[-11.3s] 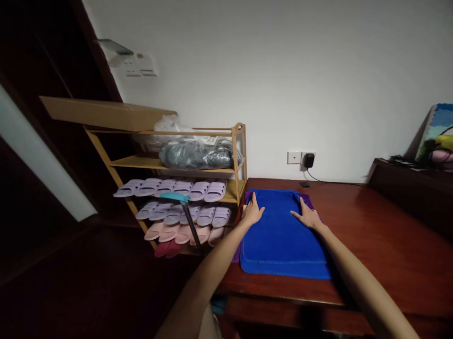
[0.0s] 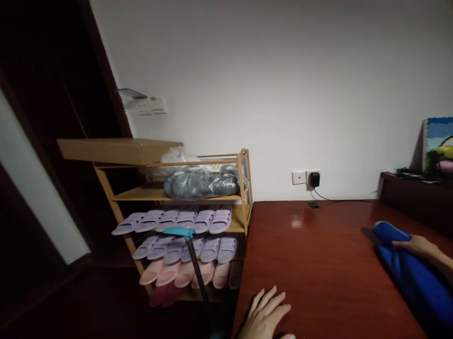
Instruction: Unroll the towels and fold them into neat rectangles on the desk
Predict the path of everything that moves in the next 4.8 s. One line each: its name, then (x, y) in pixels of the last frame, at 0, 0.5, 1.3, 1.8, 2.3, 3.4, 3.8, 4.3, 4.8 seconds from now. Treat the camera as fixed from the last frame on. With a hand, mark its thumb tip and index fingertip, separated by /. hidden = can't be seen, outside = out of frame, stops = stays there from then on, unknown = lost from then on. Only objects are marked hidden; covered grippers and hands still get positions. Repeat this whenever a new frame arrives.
blue towel with green trim: hidden hidden (393, 233) (375, 228) (342, 270) (345, 313) (360, 315) (334, 303) (308, 285)
left hand: outside/(293, 307) (287, 336)/(293, 305) (288, 323)/(294, 300) (289, 325)/(295, 302) (303, 328)/(307, 302) (321, 310)/(326, 306) (341, 302)/(333, 275) (312, 289)/(307, 267) (300, 259)/(289, 243)

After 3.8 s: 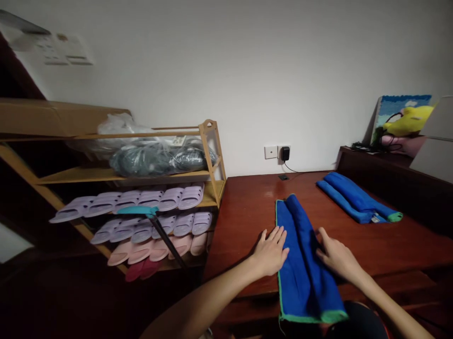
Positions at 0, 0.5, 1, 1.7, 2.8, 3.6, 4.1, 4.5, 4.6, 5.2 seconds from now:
blue towel with green trim: (303, 256) (285, 252) (268, 243) (273, 241) (273, 242) (272, 238) (271, 243) (275, 243) stops
bundle of rolled blue towels: (355, 199) (355, 199) (355, 199) (355, 199) (355, 199) (355, 199) (355, 199) (351, 191) stops
left hand: (290, 250)/(288, 232) (270, 244)/(268, 229) (263, 224)/(255, 212) (259, 225)/(253, 212) (245, 256)/(247, 234) (225, 297)/(236, 293) (225, 300)/(234, 293) (228, 295)/(233, 293) (228, 294)/(232, 293) (237, 257)/(242, 248)
right hand: (319, 247)/(313, 235) (278, 248)/(277, 229) (285, 230)/(279, 219) (283, 230)/(284, 217) (295, 270)/(287, 251) (239, 299)/(236, 299) (342, 220)/(344, 210) (346, 204)/(349, 201) (345, 202)/(348, 199) (250, 256)/(248, 260)

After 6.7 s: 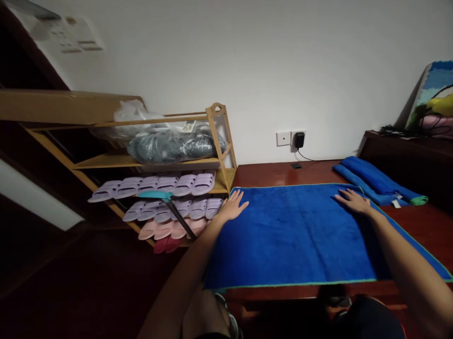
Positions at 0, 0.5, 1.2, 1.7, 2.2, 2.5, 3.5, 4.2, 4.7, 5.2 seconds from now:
blue towel with green trim: (309, 232) (309, 232) (309, 232) (309, 232) (307, 231) (311, 229) (340, 217) (319, 176) hidden (287, 274)
left hand: (248, 203)/(244, 193) (248, 202)/(244, 193) (249, 202)/(243, 193) (251, 202)/(251, 191) (291, 186)/(292, 185) (295, 188)/(293, 186) (267, 141)/(264, 142) (241, 127)/(238, 128) (194, 137)/(194, 141) (205, 187)/(204, 190)
right hand: (340, 195)/(343, 191) (364, 194)/(368, 192) (344, 196)/(348, 189) (336, 231)/(332, 215) (327, 290)/(319, 301) (321, 273)/(312, 291) outside (440, 133)/(439, 126) unknown

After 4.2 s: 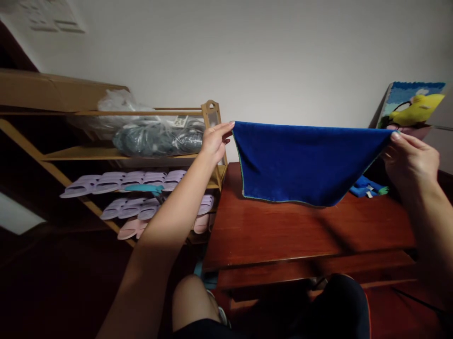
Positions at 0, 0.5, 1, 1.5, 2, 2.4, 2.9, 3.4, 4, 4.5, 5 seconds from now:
blue towel with green trim: (301, 163) (297, 171) (277, 228) (274, 227) (272, 223) (272, 223) (272, 223) (272, 223) (272, 217) (265, 193) (263, 186)
left hand: (236, 124)/(234, 124) (199, 128)/(199, 132) (205, 174)/(203, 178) (230, 185)/(228, 191) (250, 196)/(247, 186) (259, 202)/(254, 191) (249, 236)/(249, 217) (255, 253)/(258, 228) (263, 272)/(263, 237) (250, 223)/(251, 208) (256, 219)/(254, 203)

